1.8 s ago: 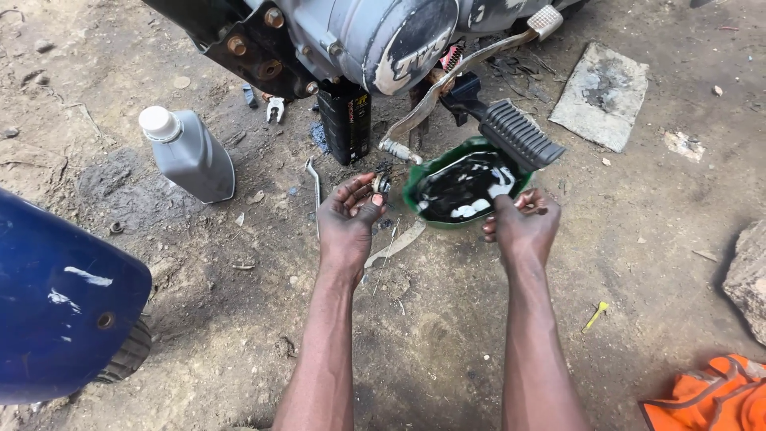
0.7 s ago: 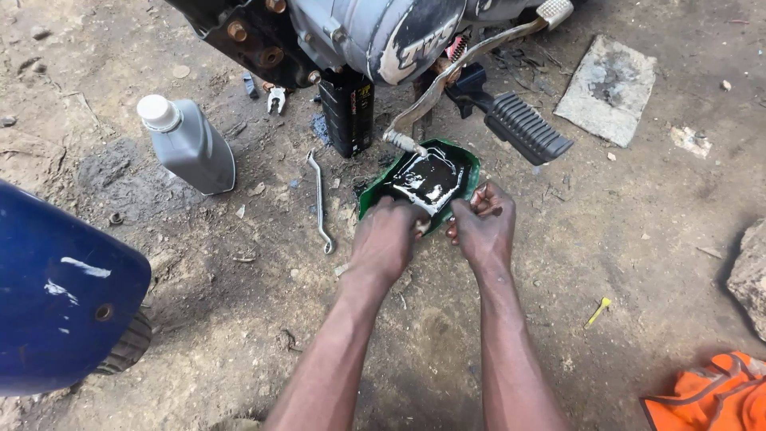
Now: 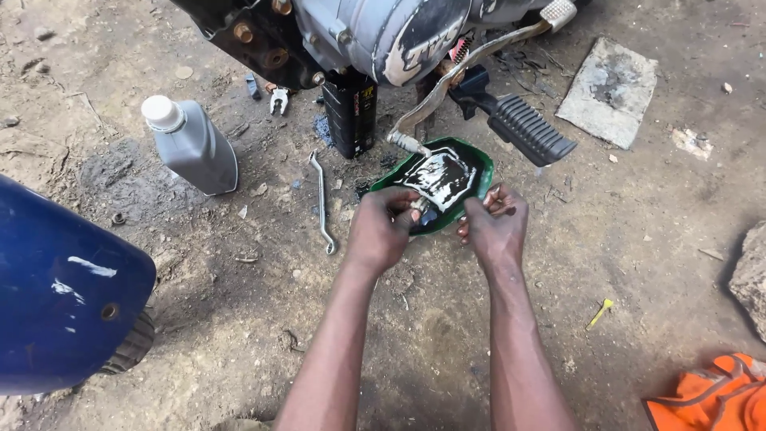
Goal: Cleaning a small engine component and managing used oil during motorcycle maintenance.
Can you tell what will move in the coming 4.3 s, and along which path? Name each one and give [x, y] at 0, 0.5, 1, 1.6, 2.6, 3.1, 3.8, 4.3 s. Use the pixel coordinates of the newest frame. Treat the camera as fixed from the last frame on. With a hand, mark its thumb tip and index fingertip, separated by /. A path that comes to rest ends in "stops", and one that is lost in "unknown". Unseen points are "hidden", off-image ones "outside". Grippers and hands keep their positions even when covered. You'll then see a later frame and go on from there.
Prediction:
green cut plastic oil pan: [436, 183] [469, 195] [474, 195] [474, 195] [474, 195] [475, 197] [466, 195] [466, 195]
round metal drain plug: [421, 210] [413, 205] [382, 188] [379, 194] [400, 186] [442, 194] [361, 188] [333, 186]
left hand: [417, 216]/[421, 201] [405, 213]/[410, 193] [380, 195]/[380, 178] [377, 199]/[380, 183] [396, 196]/[395, 171] [434, 209]/[443, 186] [352, 200]/[349, 181] [324, 199]/[322, 186]
right hand: [477, 207]/[487, 207] [508, 199]/[515, 210] [399, 229]/[388, 189] [383, 224]/[376, 199] [421, 214]/[416, 171] [525, 201]/[527, 179] [390, 250]/[389, 242] [351, 284]/[348, 281]

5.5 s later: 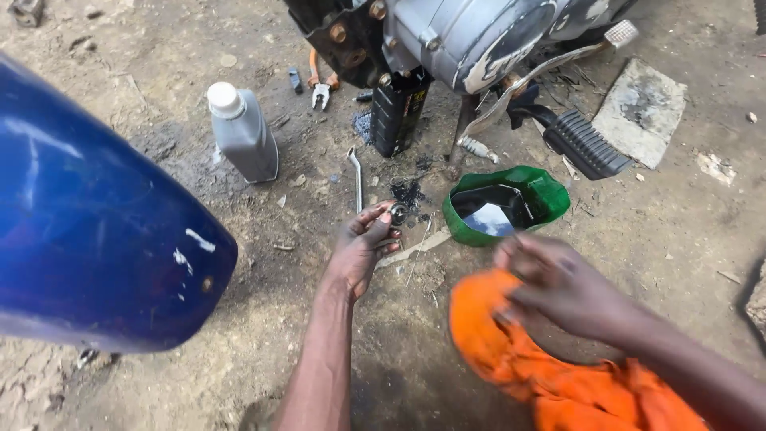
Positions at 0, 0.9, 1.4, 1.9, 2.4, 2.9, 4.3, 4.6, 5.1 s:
round metal drain plug: [396, 213] [399, 206] [398, 194] [405, 209] [404, 212] [411, 210] hidden hidden hidden
orange safety vest: [563, 371] [501, 322] [507, 321] [499, 322] [520, 337] [540, 329] [531, 339] [529, 338] [535, 333]
left hand: [386, 217]/[389, 205] [403, 209]/[400, 191] [392, 197]/[395, 182] [403, 212]/[407, 196] [408, 216]/[407, 201] [412, 208]/[418, 203] [423, 204]/[426, 204] [415, 209]/[413, 222] [424, 208]/[424, 226]
right hand: [517, 295]/[502, 281] [410, 238]/[405, 205] [419, 229]/[416, 238] [431, 215]/[440, 198] [410, 247]/[407, 221] [423, 227]/[420, 209] [432, 237]/[419, 210] [445, 252]/[420, 230] [440, 249]/[420, 222]

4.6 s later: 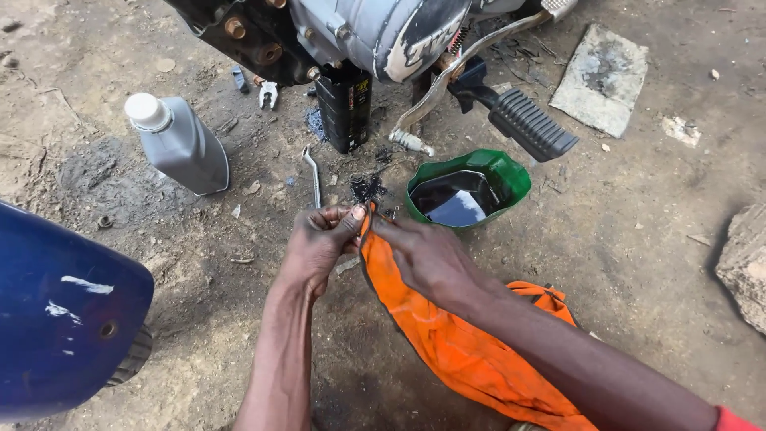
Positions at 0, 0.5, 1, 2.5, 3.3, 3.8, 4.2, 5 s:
round metal drain plug: hidden hidden hidden hidden hidden [373, 214] [359, 218] [382, 230]
orange safety vest: [467, 347] [470, 344] [468, 344] [473, 344] [467, 346] [461, 346] [492, 348] [492, 346]
left hand: [365, 209]/[365, 223] [376, 207]/[379, 226] [391, 210]/[397, 233] [381, 199]/[391, 210] [379, 213]/[385, 239] [361, 202]/[376, 219] [341, 201]/[365, 216] [369, 216]/[379, 235]
right hand: [400, 252]/[372, 231] [394, 249]/[372, 222] [397, 242]/[380, 233] [384, 229]/[379, 216] [383, 242]/[374, 229] [381, 239]/[390, 229] [430, 210]/[440, 203] [396, 241]/[387, 230]

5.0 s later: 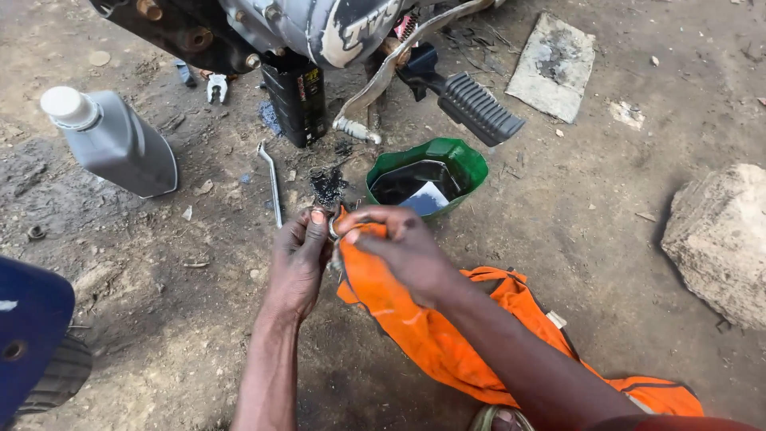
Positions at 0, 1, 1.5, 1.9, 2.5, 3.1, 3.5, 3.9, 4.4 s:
round metal drain plug: [335, 225] [339, 221] [341, 219] [355, 221] [351, 222] [350, 218] [357, 220] [352, 219] [346, 218]
orange safety vest: [449, 335] [457, 341] [458, 337] [461, 339] [502, 328] [472, 341] [483, 340] [502, 332] [488, 337]
left hand: [321, 211]/[333, 230] [338, 204]/[348, 227] [317, 196]/[356, 206] [348, 215]/[356, 203] [344, 221]/[344, 205] [341, 225]/[326, 204] [359, 222]/[350, 211] [350, 217]/[352, 215] [328, 215]/[342, 208]
right hand: [348, 235]/[338, 225] [363, 255]/[347, 246] [391, 229]/[378, 209] [364, 232]/[355, 196] [358, 243]/[358, 223] [385, 220]/[377, 201] [373, 230]/[362, 205] [369, 241]/[357, 224] [391, 234]/[387, 227]

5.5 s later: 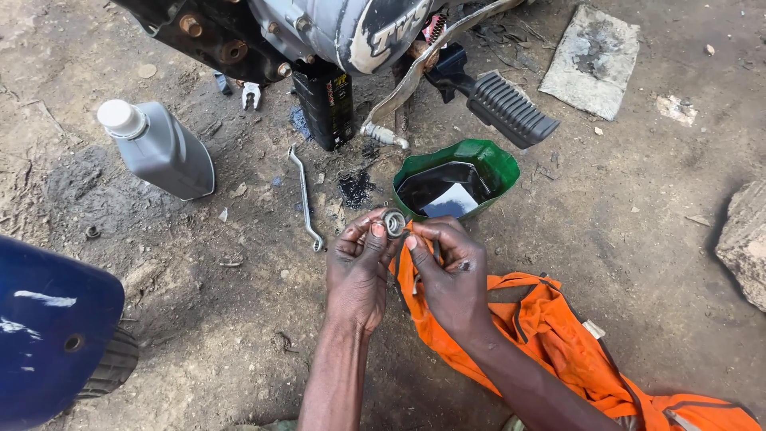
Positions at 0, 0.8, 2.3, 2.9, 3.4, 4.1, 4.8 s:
round metal drain plug: [393, 223] [388, 216] [397, 230] [392, 230] [393, 228] [392, 240] [335, 221]
orange safety vest: [539, 341] [550, 344] [551, 334] [549, 335] [550, 339] [542, 336] [608, 325]
left hand: [381, 224]/[386, 210] [378, 227]/[377, 206] [392, 238]/[387, 218] [387, 227]/[385, 216] [380, 229]/[382, 216] [386, 233]/[384, 225] [323, 219]/[322, 213]
right hand: [413, 239]/[408, 226] [444, 231]/[432, 221] [397, 249]/[397, 234] [388, 252]/[388, 236] [388, 249]/[395, 238] [391, 256]/[393, 245] [684, 285]/[688, 292]

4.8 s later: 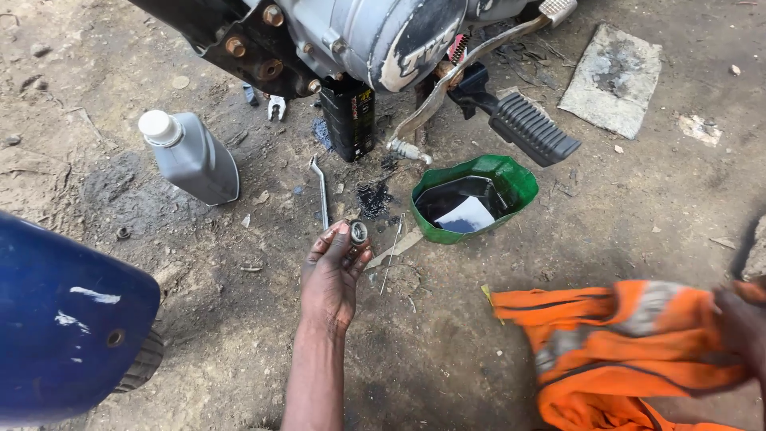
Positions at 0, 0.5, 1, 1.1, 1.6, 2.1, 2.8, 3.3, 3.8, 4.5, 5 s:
round metal drain plug: [357, 232] [424, 276] [415, 257] [420, 245] [376, 236] [365, 187] [343, 165] [322, 147] [294, 150] hidden hidden
orange safety vest: [628, 347] [612, 312] stops
black cut-open oil bottle: [348, 121] [348, 121] [348, 121] [348, 121] [348, 121] [348, 121] [348, 121] [348, 121] [346, 120] [348, 123] [335, 151]
thin wire-like stick: [390, 257] [390, 257] [396, 234] [394, 233] [372, 223] [351, 213] hidden hidden hidden [271, 226] [271, 226]
left hand: [346, 230]/[345, 224] [424, 264]/[411, 262] [402, 240]/[394, 249] [403, 246]/[395, 247] [395, 240]/[401, 242] [391, 245]/[395, 241] [322, 165]/[328, 178] [307, 146]/[309, 153] [278, 148]/[280, 157] [391, 223]/[386, 225] [439, 221]/[433, 240]
right hand: [709, 309]/[713, 317] [440, 305]/[435, 255] [412, 274]/[412, 248] [417, 270]/[420, 242] [383, 257]/[386, 242] [360, 208]/[364, 187] [336, 179]/[343, 163] [321, 157]/[328, 130] [323, 123]/[359, 102] [338, 145]/[364, 95] [340, 190]/[339, 126]

